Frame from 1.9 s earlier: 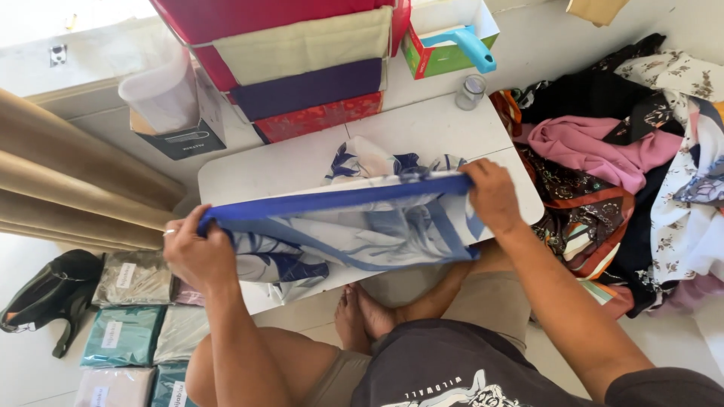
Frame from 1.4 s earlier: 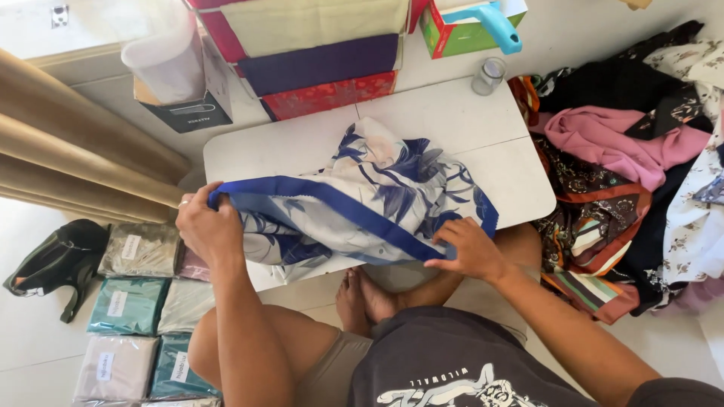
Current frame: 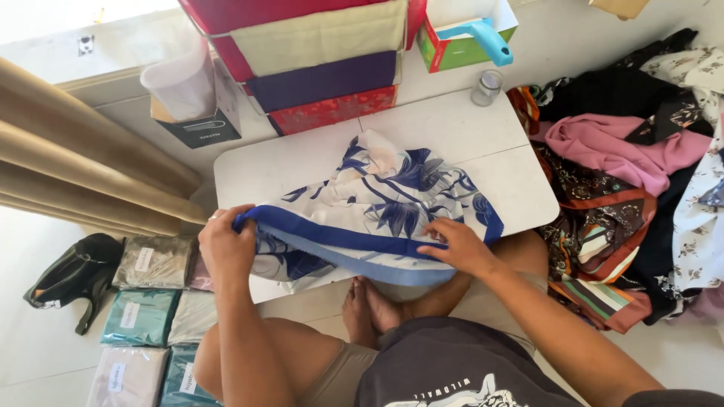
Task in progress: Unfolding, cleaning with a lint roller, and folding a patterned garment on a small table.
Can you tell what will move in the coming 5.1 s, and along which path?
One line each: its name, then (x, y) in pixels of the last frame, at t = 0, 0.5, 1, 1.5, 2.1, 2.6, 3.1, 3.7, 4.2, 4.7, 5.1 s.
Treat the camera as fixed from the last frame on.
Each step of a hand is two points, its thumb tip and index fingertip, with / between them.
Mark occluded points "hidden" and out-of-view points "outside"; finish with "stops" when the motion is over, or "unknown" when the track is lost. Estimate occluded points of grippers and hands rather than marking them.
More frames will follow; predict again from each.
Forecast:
blue and white floral scarf: (373, 213) (365, 210) (363, 208) (362, 206) (365, 204) (359, 206) (333, 203) (354, 213) (344, 205) (344, 204) (347, 197)
left hand: (252, 223)/(253, 211) (252, 219)/(255, 208) (249, 220)/(254, 210) (243, 218)/(247, 209) (239, 220)/(243, 210) (248, 225)/(257, 207) (156, 221)/(149, 193) (228, 204)/(216, 188) (443, 256)/(431, 181) (400, 224)/(402, 220) (403, 226)/(399, 219)
right hand: (419, 250)/(424, 235) (383, 240)/(383, 238) (389, 244)/(388, 243) (384, 258)/(380, 255) (383, 262)/(384, 256) (452, 202)/(457, 188) (507, 178)/(496, 163) (497, 190)/(494, 180) (448, 226)/(441, 224) (463, 199)/(458, 194) (459, 182)/(458, 188)

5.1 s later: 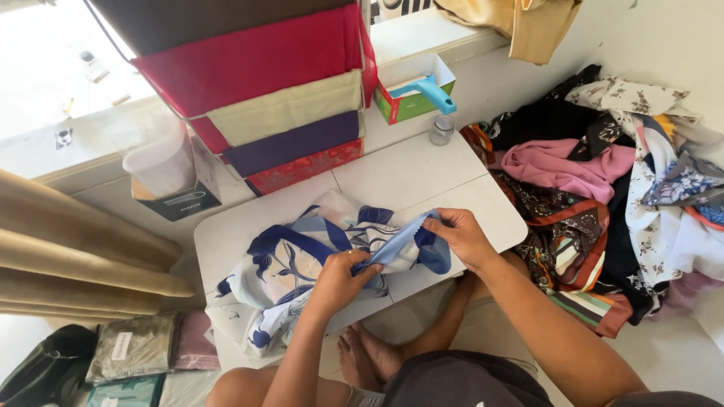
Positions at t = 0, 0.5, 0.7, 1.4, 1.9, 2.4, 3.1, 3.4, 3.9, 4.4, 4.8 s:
blue and white floral scarf: (322, 251) (316, 257) (339, 253) (353, 251) (350, 232) (369, 248) (360, 257) (361, 257) (362, 256) (370, 260) (362, 259)
left hand: (378, 270)/(375, 265) (377, 260)/(370, 248) (344, 258)/(330, 241) (207, 247)/(210, 237) (58, 299)/(76, 287) (337, 270)/(338, 271) (367, 291)/(363, 285) (369, 296)/(363, 289) (362, 286)/(362, 283) (378, 283)/(374, 280) (383, 284)/(379, 280)
right hand: (422, 223)/(422, 228) (428, 213)/(426, 229) (435, 207)/(436, 221) (479, 166)/(477, 166) (551, 107)/(549, 107) (406, 249)/(406, 240) (375, 287)/(370, 286) (376, 288)/(371, 285) (416, 241)/(408, 244) (455, 240)/(459, 228) (446, 242)/(444, 234)

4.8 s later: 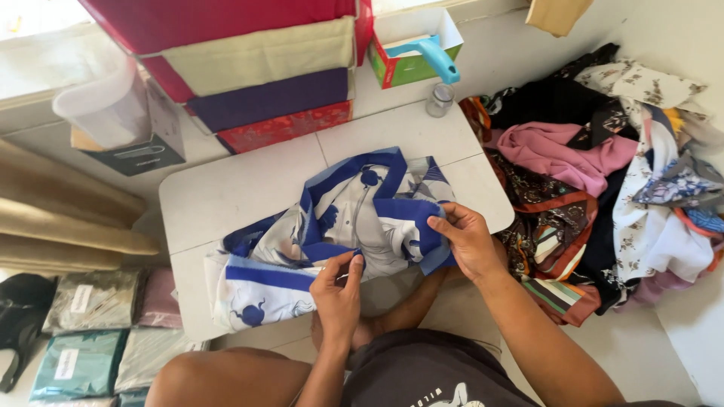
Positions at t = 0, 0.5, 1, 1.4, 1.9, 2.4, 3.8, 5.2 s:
blue and white floral scarf: (339, 232) (339, 233) (335, 230) (340, 232) (340, 231) (337, 231) (267, 248) (262, 236)
left hand: (360, 261)/(356, 256) (358, 259)/(358, 255) (354, 257)/(354, 253) (350, 259)/(350, 256) (351, 263)/(352, 257) (347, 275)/(343, 274) outside outside
right hand: (431, 223)/(431, 214) (400, 236)/(400, 220) (393, 236)/(390, 248) (375, 251)/(373, 259) (357, 267)/(353, 263) (361, 253)/(350, 246) (502, 235)/(499, 223) (551, 144)/(577, 113)

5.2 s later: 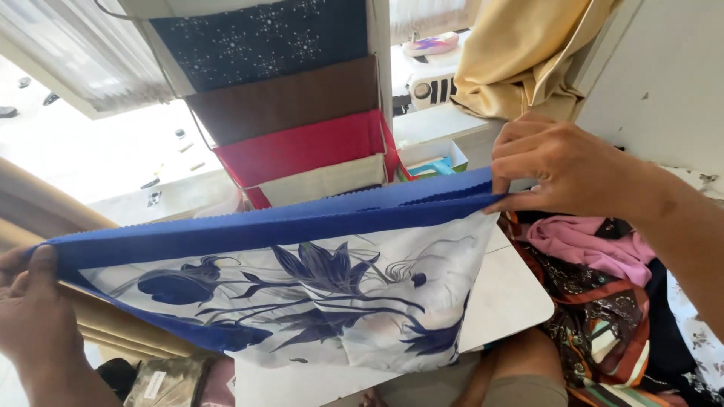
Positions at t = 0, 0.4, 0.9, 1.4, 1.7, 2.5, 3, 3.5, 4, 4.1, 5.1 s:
blue and white floral scarf: (311, 283) (300, 282) (311, 274) (310, 279) (338, 283) (358, 306) (363, 305) stops
left hand: (37, 254)/(29, 250) (51, 254)/(51, 248) (56, 259)/(70, 255) (78, 269)/(67, 265) (148, 282)/(135, 275) (202, 299)/(204, 294) (257, 266)/(231, 268) (339, 322)/(316, 303) (322, 295)/(297, 277) (321, 291)/(296, 277) (337, 325)/(314, 302)
right hand: (497, 215)/(505, 195) (496, 216)/(474, 211) (510, 203)/(506, 189) (515, 199)/(525, 187) (531, 221)/(523, 210) (499, 227)/(493, 219) (425, 224)/(440, 198) (414, 311)/(419, 277) (405, 267)/(410, 236) (405, 262)/(412, 232) (423, 302)/(418, 273)

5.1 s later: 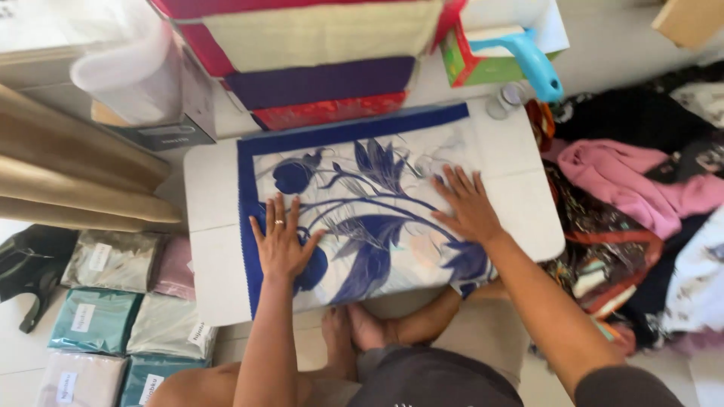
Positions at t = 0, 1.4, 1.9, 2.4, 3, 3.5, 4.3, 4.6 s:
blue-handled lint roller: (520, 54) (569, 37) (477, 205) (458, 115) (478, 217) (482, 239) (421, 106) (424, 118)
left hand: (325, 231)/(296, 199) (289, 241)/(287, 209) (283, 270)/(288, 222) (289, 261)/(286, 218) (280, 271)/(286, 218) (290, 263)/(285, 226) (280, 254)/(280, 218) (277, 266)/(283, 221)
right hand: (431, 215)/(432, 180) (563, 99)/(590, 48) (483, 228)/(489, 203) (463, 138)/(469, 113) (486, 241)/(491, 217) (493, 267)/(493, 241) (424, 136)/(429, 111) (422, 152)/(428, 122)

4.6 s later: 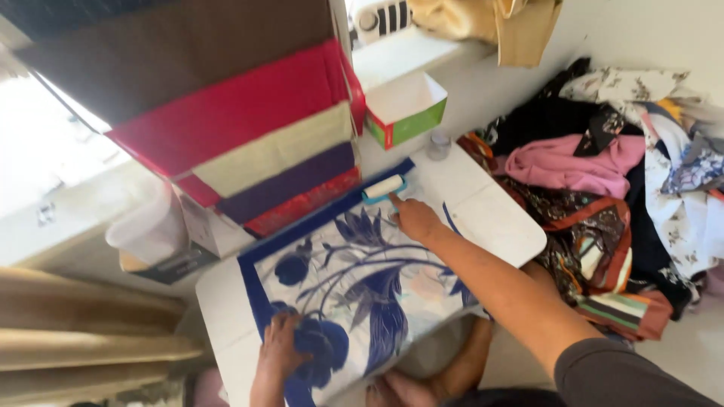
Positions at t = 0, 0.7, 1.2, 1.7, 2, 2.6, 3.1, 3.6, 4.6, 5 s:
blue-handled lint roller: (387, 190) (433, 317) (350, 207) (377, 255) (419, 322) (327, 221) (349, 265) (377, 340) (326, 298) (325, 346)
left hand: (305, 361)/(299, 316) (308, 353)/(298, 313) (314, 342)/(301, 311) (313, 346)/(299, 307) (306, 353)/(292, 299) (311, 351)/(294, 300) (305, 349)/(287, 302) (300, 349)/(282, 302) (276, 332)/(271, 302) (256, 338)/(259, 309)
right hand: (396, 215)/(392, 192) (455, 346)/(442, 322) (360, 227)/(357, 209) (394, 283)/(387, 261) (439, 349)/(428, 319) (337, 242)/(335, 224) (361, 296)/(359, 271) (395, 372)/(385, 348) (344, 335)/(338, 308) (343, 372)/(333, 343)

